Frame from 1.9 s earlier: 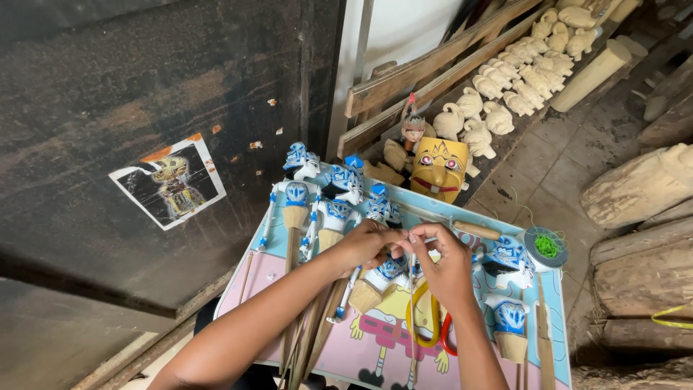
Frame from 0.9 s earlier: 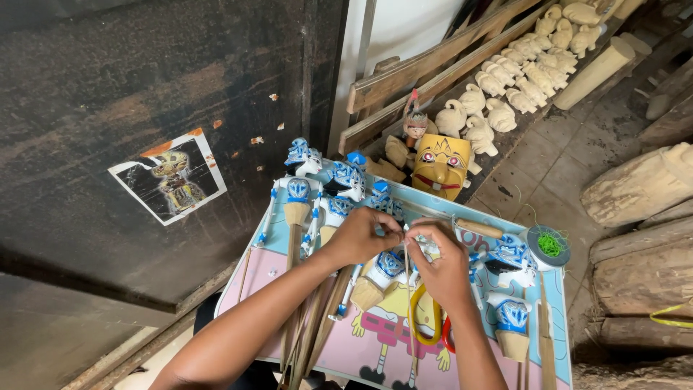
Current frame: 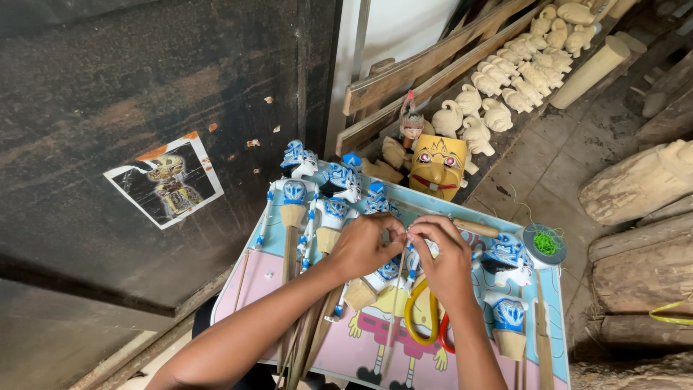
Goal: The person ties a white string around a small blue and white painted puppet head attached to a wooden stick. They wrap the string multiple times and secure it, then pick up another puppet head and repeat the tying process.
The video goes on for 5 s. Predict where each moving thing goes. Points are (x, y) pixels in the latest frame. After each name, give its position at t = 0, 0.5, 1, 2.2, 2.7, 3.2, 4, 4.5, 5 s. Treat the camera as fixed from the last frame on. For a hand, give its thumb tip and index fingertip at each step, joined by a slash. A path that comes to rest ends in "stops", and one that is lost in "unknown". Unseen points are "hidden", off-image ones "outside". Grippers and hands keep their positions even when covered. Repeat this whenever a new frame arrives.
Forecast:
thin wooden stick: (395, 299) (395, 304) (397, 304) (405, 305) (415, 306) (416, 309) (402, 304) (403, 305) (416, 307)

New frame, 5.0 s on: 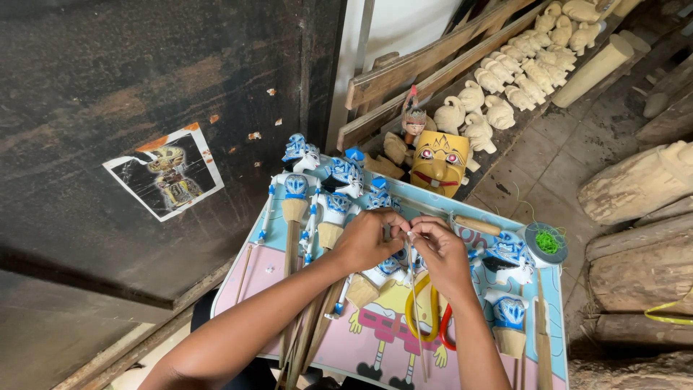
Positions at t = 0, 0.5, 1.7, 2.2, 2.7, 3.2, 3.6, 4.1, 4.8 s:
thin wooden stick: (417, 303) (412, 303) (404, 300) (400, 300) (399, 300) (402, 300) (402, 300) (396, 301) (407, 300)

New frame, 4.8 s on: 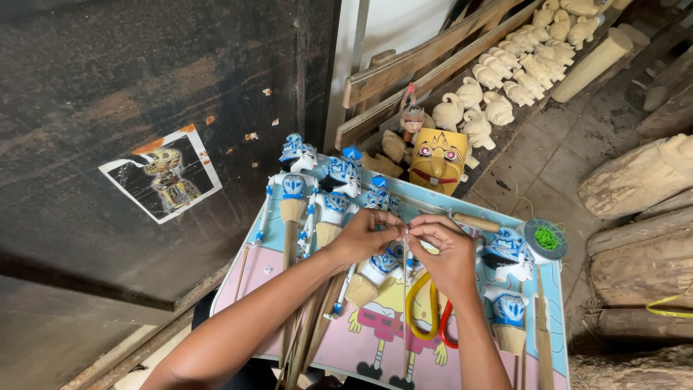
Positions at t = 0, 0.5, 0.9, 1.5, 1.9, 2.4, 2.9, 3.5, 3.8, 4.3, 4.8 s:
right hand: (406, 239)/(409, 232) (406, 237)/(407, 235) (413, 237)/(412, 235) (420, 236)/(419, 233) (419, 233)/(419, 229) (418, 228)/(423, 223) (413, 229)/(419, 223) (404, 235)/(407, 225) (404, 235)/(405, 227) (403, 237)/(410, 232) (400, 235)/(407, 239)

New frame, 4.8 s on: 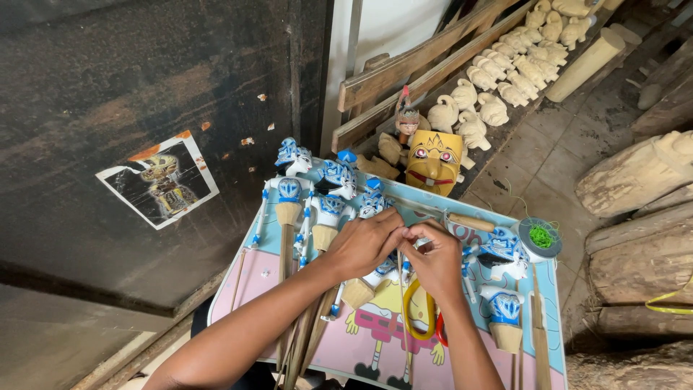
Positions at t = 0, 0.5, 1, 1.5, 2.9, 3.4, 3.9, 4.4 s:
thin wooden stick: (404, 300) (405, 299) (392, 296) (380, 297) (402, 297) (399, 297) (400, 297) (406, 299)
left hand: (406, 229)/(395, 239) (402, 226)/(392, 236) (399, 230)/(400, 247) (398, 223)/(396, 235) (392, 233)/(388, 233) (390, 233)/(390, 233) (393, 235)/(392, 235) (398, 239)/(394, 235)
right hand: (395, 235)/(403, 239) (402, 233)/(404, 232) (408, 230)/(407, 225) (399, 230)/(400, 223) (398, 236)/(396, 232) (403, 227)/(398, 224) (405, 228)/(400, 225) (408, 228)/(406, 227)

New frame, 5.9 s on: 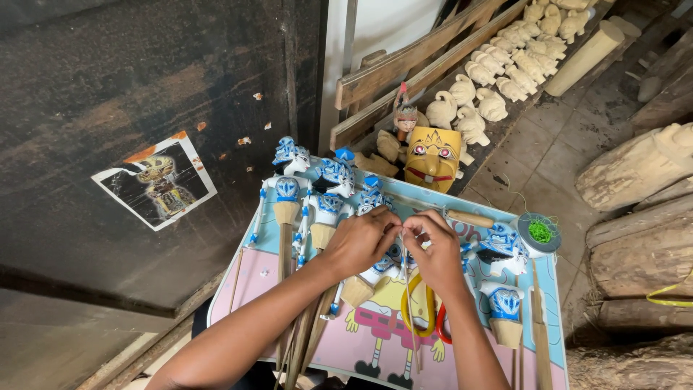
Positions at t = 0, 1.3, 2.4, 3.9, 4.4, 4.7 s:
thin wooden stick: (410, 299) (413, 297) (407, 297) (400, 297) (398, 296) (390, 296)

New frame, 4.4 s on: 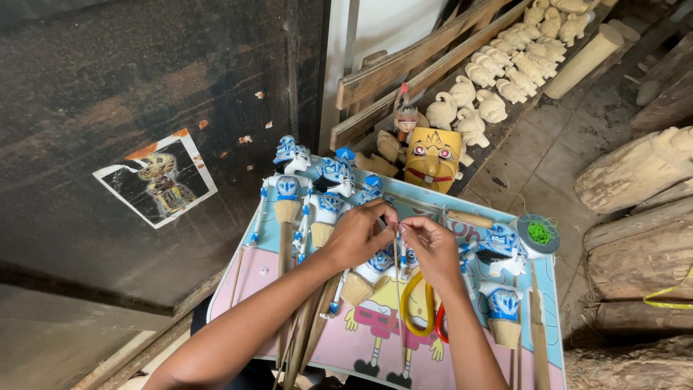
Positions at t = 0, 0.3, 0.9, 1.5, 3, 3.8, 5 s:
thin wooden stick: (398, 295) (391, 295) (393, 295) (404, 296) (399, 296) (403, 314) (398, 307)
left hand: (392, 230)/(393, 226) (393, 227)/(393, 224) (392, 230)/(393, 225) (391, 227)/(392, 224) (390, 228)/(391, 230) (380, 209)/(389, 206) (380, 196)/(393, 211)
right hand: (402, 227)/(399, 224) (396, 231)/(397, 218) (401, 229)/(398, 221) (401, 232)/(401, 232) (398, 233)/(397, 229) (406, 242)/(388, 245) (368, 249)/(364, 250)

